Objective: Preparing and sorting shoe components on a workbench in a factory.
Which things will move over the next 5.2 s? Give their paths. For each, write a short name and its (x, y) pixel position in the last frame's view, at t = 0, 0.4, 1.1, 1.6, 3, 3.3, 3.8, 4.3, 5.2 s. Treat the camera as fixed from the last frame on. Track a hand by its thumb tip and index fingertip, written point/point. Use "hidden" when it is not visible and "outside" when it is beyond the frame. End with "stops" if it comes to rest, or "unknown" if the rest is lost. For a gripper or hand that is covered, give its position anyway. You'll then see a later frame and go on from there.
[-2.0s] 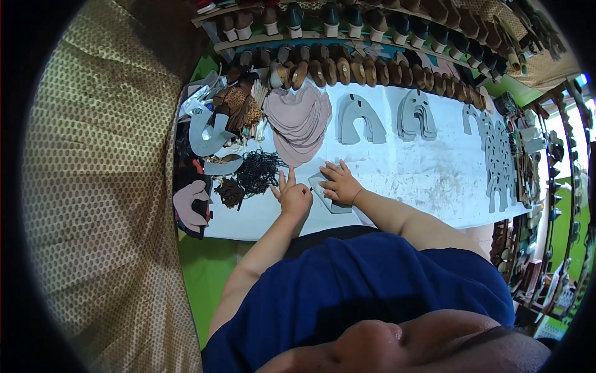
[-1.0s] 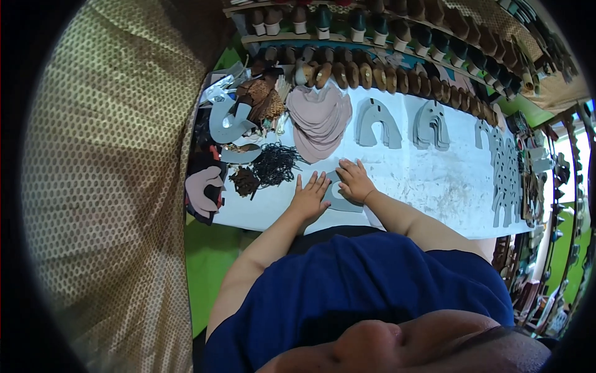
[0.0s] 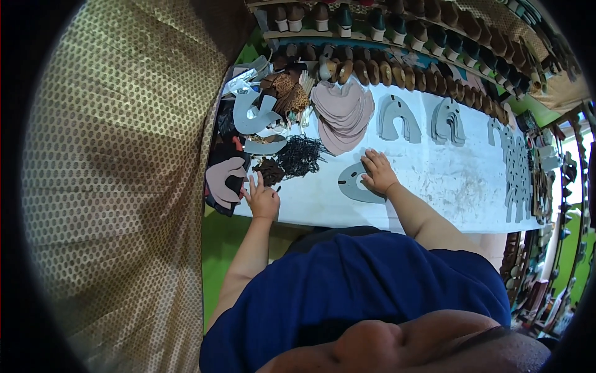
small black strip: (277, 189) (324, 189) (353, 184) (353, 188) hidden hidden hidden hidden hidden
left hand: (274, 194)/(274, 194) (318, 192)/(316, 190) (332, 215)/(337, 188) unknown
right hand: (363, 176)/(363, 157) (337, 196)/(331, 182) (355, 190)/(356, 188) (355, 197)/(354, 193) (352, 205)/(353, 189) (353, 204)/(353, 189) (354, 203)/(353, 189) (356, 202)/(354, 190) (358, 197)/(363, 178)

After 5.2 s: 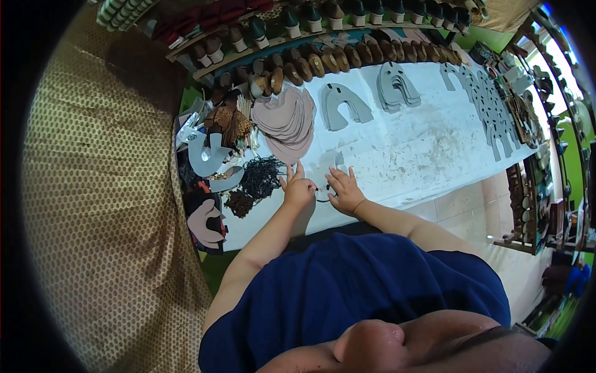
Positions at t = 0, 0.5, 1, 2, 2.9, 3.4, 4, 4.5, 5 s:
gray U-shaped shoe upper: (322, 179) (324, 177) (321, 179) (316, 180) (316, 179) (314, 178) (314, 177) (373, 126) (397, 79)
left hand: (314, 190)/(314, 189) (326, 194)/(314, 172) (320, 205)/(319, 181) (265, 231)/(254, 215) (260, 225)/(254, 211) (256, 226)/(254, 213) (257, 228)/(252, 215) (267, 219)/(244, 213) (302, 208)/(262, 207)
right hand: (331, 196)/(327, 176) (330, 196)/(331, 172) (330, 195)/(328, 174) (326, 189)/(323, 175) (334, 195)/(327, 182) (319, 190)/(315, 173) (316, 185)/(316, 181) (375, 129)/(372, 125) (406, 91)/(404, 88)

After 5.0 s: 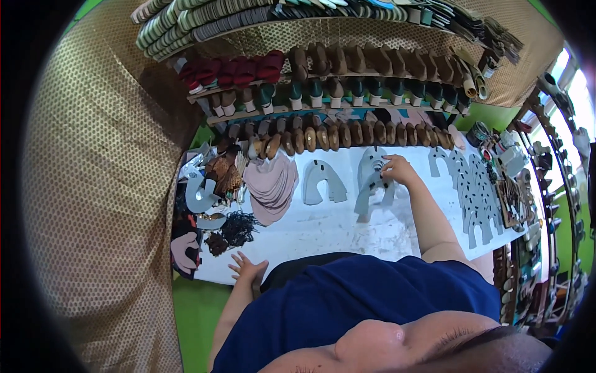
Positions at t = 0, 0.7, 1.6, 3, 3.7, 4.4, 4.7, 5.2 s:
gray U-shaped shoe upper: (319, 172) (319, 172) (319, 172) (311, 221) (283, 229) (319, 194) (312, 212) (290, 239)
right hand: (384, 177)/(383, 173) (376, 150)/(376, 145) (274, 197)/(266, 184) (309, 219)/(302, 221) (285, 246)/(285, 239) (329, 189)/(328, 186) (310, 216)/(306, 210) (322, 255)/(310, 242)

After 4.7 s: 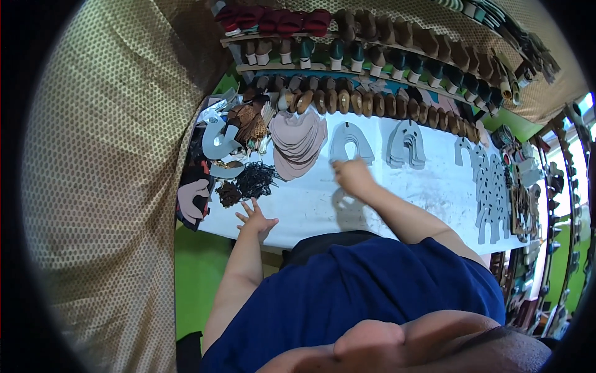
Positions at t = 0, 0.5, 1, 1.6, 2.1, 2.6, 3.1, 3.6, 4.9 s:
gray U-shaped shoe upper: (342, 172) (310, 198) stops
small black strip: hidden hidden hidden hidden hidden hidden hidden (253, 181) (286, 198)
left hand: (279, 222)/(251, 199) (279, 222)/(251, 198) (280, 220)/(253, 198) (259, 221)/(243, 202) (236, 202)/(232, 192) (243, 196)/(244, 192) (240, 190)/(239, 190) (253, 181)/(253, 180) (283, 202)/(281, 196)
right hand: (338, 176)/(334, 170) (338, 221)/(328, 205) (336, 224)/(327, 207) (369, 208)/(368, 189) (369, 214)/(368, 194) (363, 228)/(367, 204) (361, 232)/(366, 208) (350, 220)/(356, 206) (294, 203)/(293, 200)

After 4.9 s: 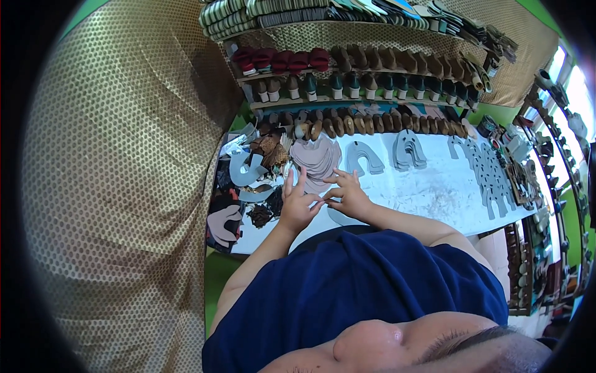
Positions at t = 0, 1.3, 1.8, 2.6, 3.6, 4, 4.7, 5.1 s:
small black strip: (323, 200) (335, 201) (335, 200) hidden hidden hidden hidden hidden
left hand: (321, 204)/(319, 199) (334, 236)/(319, 219) unknown
right hand: (330, 204)/(328, 202) (340, 209)/(338, 207) (340, 209)/(341, 208) (348, 215)/(340, 208) (347, 216)/(339, 210) (348, 212)/(341, 210) stops

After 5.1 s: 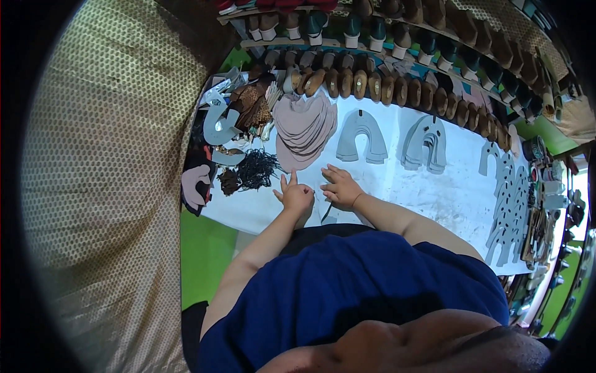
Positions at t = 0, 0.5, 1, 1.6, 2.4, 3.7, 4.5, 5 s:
left hand: (312, 193)/(311, 194) (310, 194)/(309, 195) (296, 187)/(292, 176) (315, 207)/(314, 185) (227, 192)/(226, 186) (299, 218)/(303, 198) (300, 226)/(308, 200) (301, 223)/(305, 194)
right hand: (326, 195)/(323, 189) (326, 195)/(324, 189) (330, 186)/(325, 168) (329, 186)/(328, 169) (338, 180)/(339, 167) (320, 201)/(321, 197) (317, 205)/(318, 204) (316, 215)/(317, 204)

